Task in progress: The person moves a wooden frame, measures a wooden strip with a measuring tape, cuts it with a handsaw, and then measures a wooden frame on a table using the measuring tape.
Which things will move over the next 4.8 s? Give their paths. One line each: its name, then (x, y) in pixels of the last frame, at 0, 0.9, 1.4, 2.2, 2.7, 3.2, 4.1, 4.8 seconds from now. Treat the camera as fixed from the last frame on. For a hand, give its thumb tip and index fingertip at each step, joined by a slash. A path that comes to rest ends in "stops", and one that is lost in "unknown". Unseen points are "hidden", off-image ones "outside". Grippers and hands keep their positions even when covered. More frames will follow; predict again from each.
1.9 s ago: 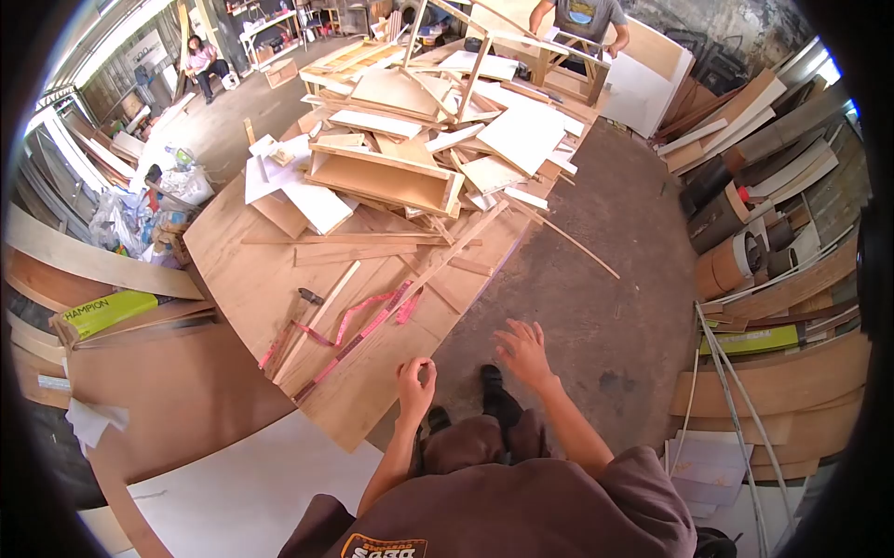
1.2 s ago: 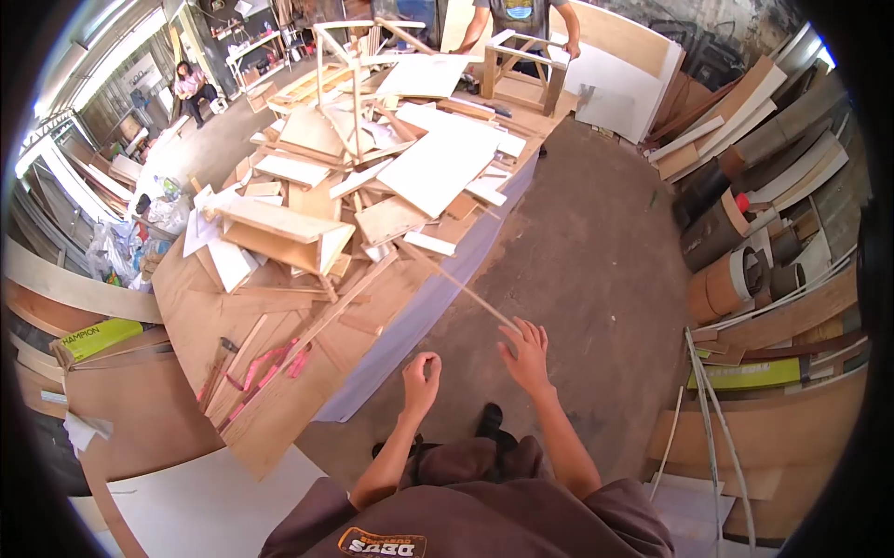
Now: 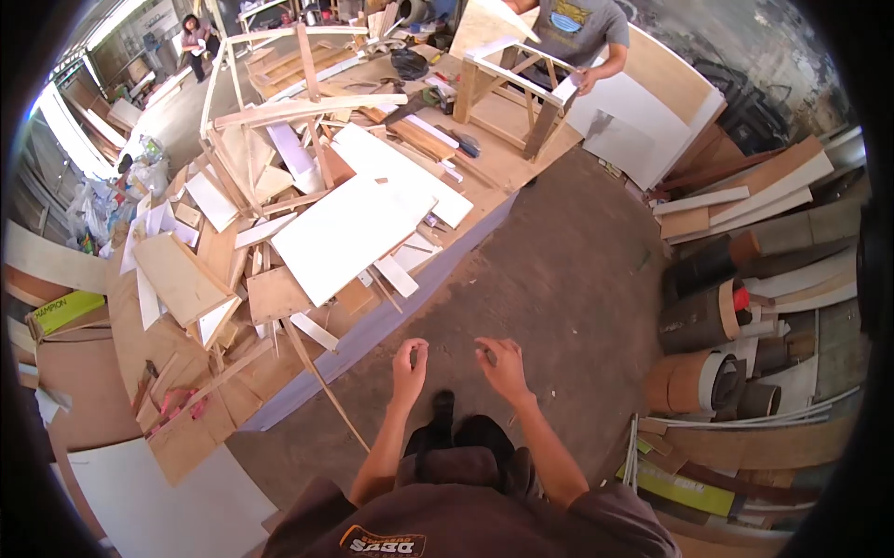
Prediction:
open wooden frame: (286, 112) (286, 112) (286, 112) (269, 108) (222, 131) (199, 130) (186, 171) (184, 173)
left hand: (425, 347)/(424, 344) (399, 238)/(390, 225) (257, 170)/(238, 156) (215, 163)/(209, 161) (182, 201)/(179, 199) (166, 228)/(159, 225) (151, 248)/(146, 246) (158, 247)/(139, 249)
right hand: (480, 353)/(479, 338) (438, 193)/(432, 168) (320, 113)/(323, 83) (300, 100)/(316, 90) (249, 105)/(262, 88) (223, 112)/(236, 88) (208, 149)/(216, 130) (210, 156)/(207, 133)

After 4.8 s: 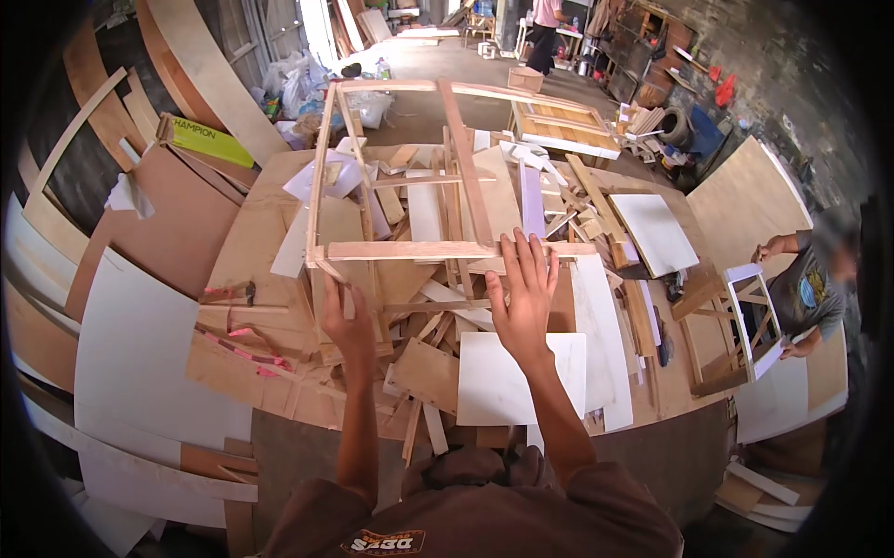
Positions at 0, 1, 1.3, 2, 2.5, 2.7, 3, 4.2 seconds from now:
open wooden frame: (419, 179) (391, 203) stops
green-handled handsaw: (649, 270) (649, 270) (649, 270) (649, 270) (636, 269) (635, 266) (639, 254) (610, 282)
left hand: (353, 286)/(327, 267) (478, 332)/(472, 310) (521, 318)/(521, 299) (585, 273)/(586, 267) (594, 261)/(596, 256) (594, 259)/(596, 254) (598, 254)/(600, 250) (586, 306)/(594, 299)
right hand: (494, 273)/(508, 237) (554, 351)/(566, 327) (574, 326)/(580, 309) (607, 267)/(614, 262) (614, 269)/(624, 265) (620, 267)/(625, 262) (621, 258)/(625, 256) (597, 302)/(601, 294)

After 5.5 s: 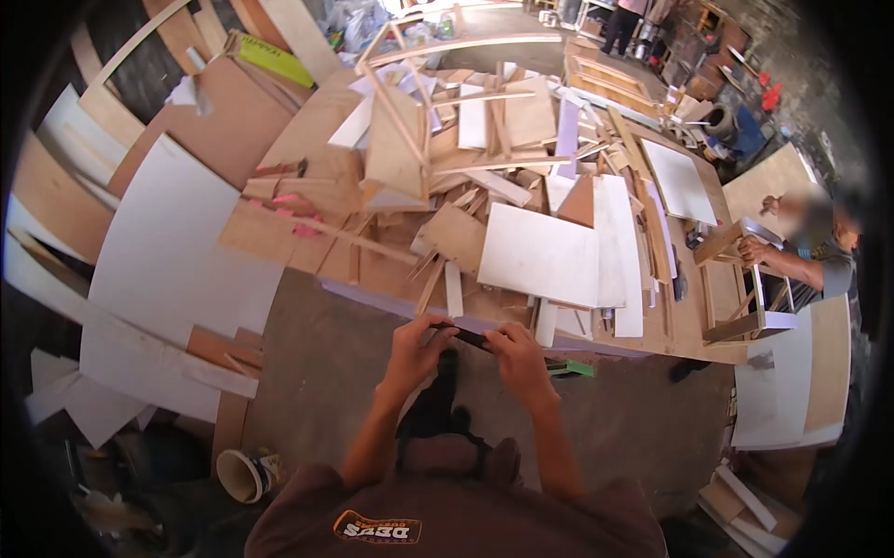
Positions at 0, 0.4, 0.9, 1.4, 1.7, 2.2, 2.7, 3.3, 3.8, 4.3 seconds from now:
green-handled handsaw: (510, 352) (400, 384) (252, 365) (263, 270) (294, 185) (316, 177) stops
pink measuring tape: (291, 209) (291, 209) (291, 209) (291, 209) (291, 209) (291, 209) (286, 214) (289, 223) (268, 196) (256, 186)
long thin wooden strip: (335, 233) (335, 233) (335, 233) (335, 233) (335, 233) (335, 233) (314, 249) (320, 243) (295, 206) (275, 192)
left hand: (452, 333)/(448, 323) (340, 369)/(335, 363) (212, 347)/(209, 334) (203, 291)/(209, 287) (228, 226)/(233, 225) (263, 184)/(266, 184) (262, 195)/(264, 190) (258, 205)/(265, 197) (231, 182)/(238, 172) (219, 172)/(225, 163)
right hand: (490, 347)/(486, 336) (408, 384)/(409, 377) (255, 360)/(258, 358) (257, 261)/(261, 261) (287, 179)/(290, 177) (308, 169)/(310, 171) (290, 186)/(295, 181) (277, 212)/(282, 204) (250, 185)/(249, 175) (236, 176)/(238, 167)

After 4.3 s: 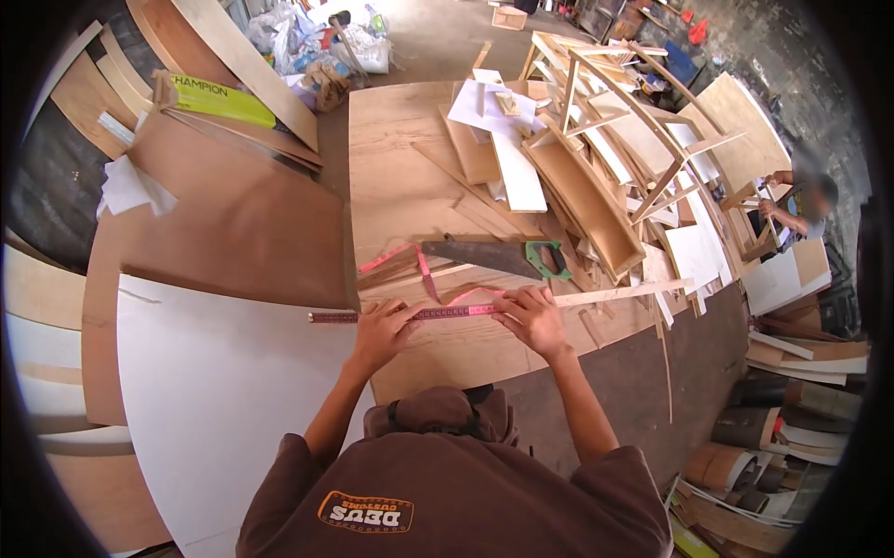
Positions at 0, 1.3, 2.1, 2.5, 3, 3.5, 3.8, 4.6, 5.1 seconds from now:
pink measuring tape: (455, 308) (442, 313) (438, 311) (437, 317) (451, 320) (450, 325) (460, 321) (462, 299) (423, 297)
long thin wooden strip: (510, 306) (495, 315) (488, 314) (489, 322) (510, 334) (500, 316) (511, 327) stops
left hand: (420, 323)/(422, 303) (407, 328)/(413, 307) (391, 326)/(399, 304) (394, 333)/(402, 312) (423, 329)/(430, 315) (420, 331)/(429, 317) (421, 326)/(426, 316) (462, 298)/(463, 291) (423, 298)/(430, 280)
right hand: (498, 318)/(498, 305) (484, 320)/(487, 307) (482, 329)/(468, 315) (476, 334)/(470, 321) (483, 338)/(479, 331) (476, 325)/(472, 318) (485, 326)/(487, 316) (489, 292)/(478, 275) (415, 309)/(428, 286)

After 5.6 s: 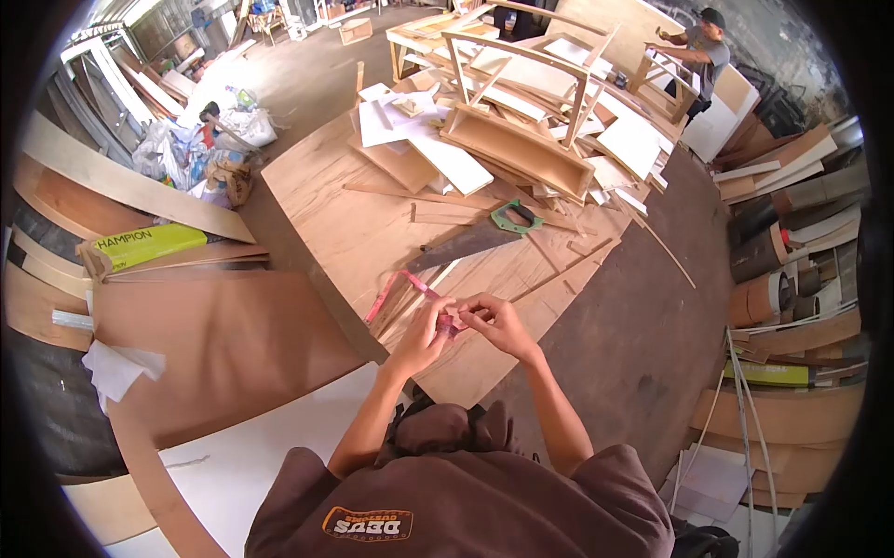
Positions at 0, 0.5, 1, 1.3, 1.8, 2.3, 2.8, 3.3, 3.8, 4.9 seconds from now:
pink measuring tape: (444, 315) (467, 304) (479, 285) (457, 282) (469, 293) (482, 286) (468, 307) (465, 313) stops
long thin wooden strip: (531, 292) (531, 292) (513, 301) (502, 288) (502, 288) (502, 288) (499, 296) (487, 305) stops
left hand: (448, 326)/(449, 301) (472, 330)/(469, 296) (451, 344)/(450, 334) (465, 308)/(450, 290) (447, 310)/(438, 304) (445, 325)/(438, 325) (415, 342)/(409, 340) (404, 359)/(388, 358) (398, 358)/(389, 357) (396, 354)/(392, 356)
right hand: (457, 324)/(455, 309) (500, 297)/(507, 289) (486, 290)/(487, 284) (465, 301)/(456, 293) (500, 268)/(497, 263) (458, 310)/(452, 295) (432, 341)/(425, 331) (421, 349)/(416, 340) (411, 354)/(406, 343) (412, 352)/(407, 345)

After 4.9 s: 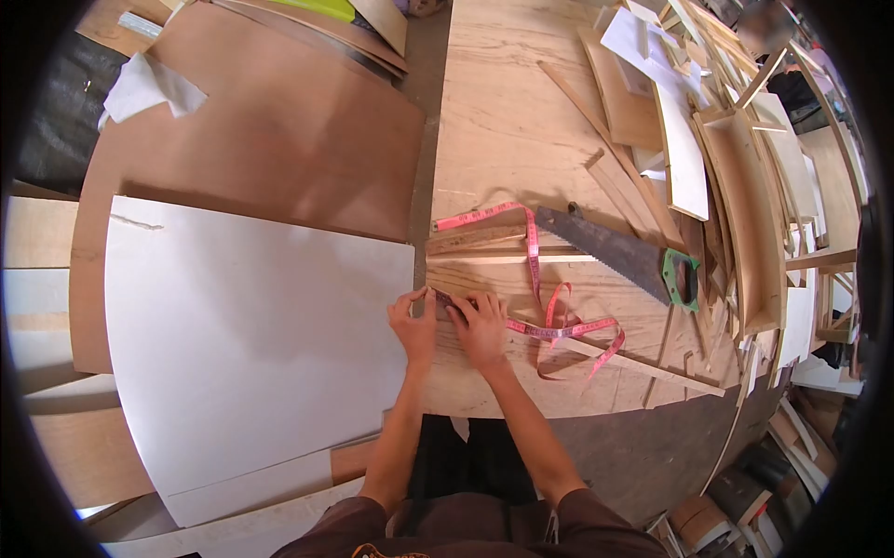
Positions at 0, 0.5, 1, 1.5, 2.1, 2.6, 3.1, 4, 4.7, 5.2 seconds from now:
pink measuring tape: (545, 329) (549, 325) (545, 327) (545, 329) (549, 330) (545, 331) (542, 329) (554, 336) (567, 341) (571, 341)
long thin wooden strip: (578, 347) (579, 348) (587, 348) (589, 348) (590, 350) (589, 348) (586, 347) (594, 352) stops
left hand: (433, 293)/(427, 290) (432, 292)/(428, 294) (431, 293)/(427, 294) (435, 295)/(425, 288) (543, 342)/(546, 329) (469, 304)/(460, 295) (435, 295)/(426, 291) (541, 345)/(546, 338) (544, 346)/(548, 340) (571, 344)/(569, 334)
right hand: (452, 310)/(455, 298) (496, 326)/(496, 314) (552, 349)/(549, 335) (555, 350)/(556, 339) (557, 350)/(558, 338) (556, 347)/(557, 337) (553, 346)/(555, 337) (567, 353)/(568, 342) (582, 362)/(584, 349) (582, 362)/(586, 349)

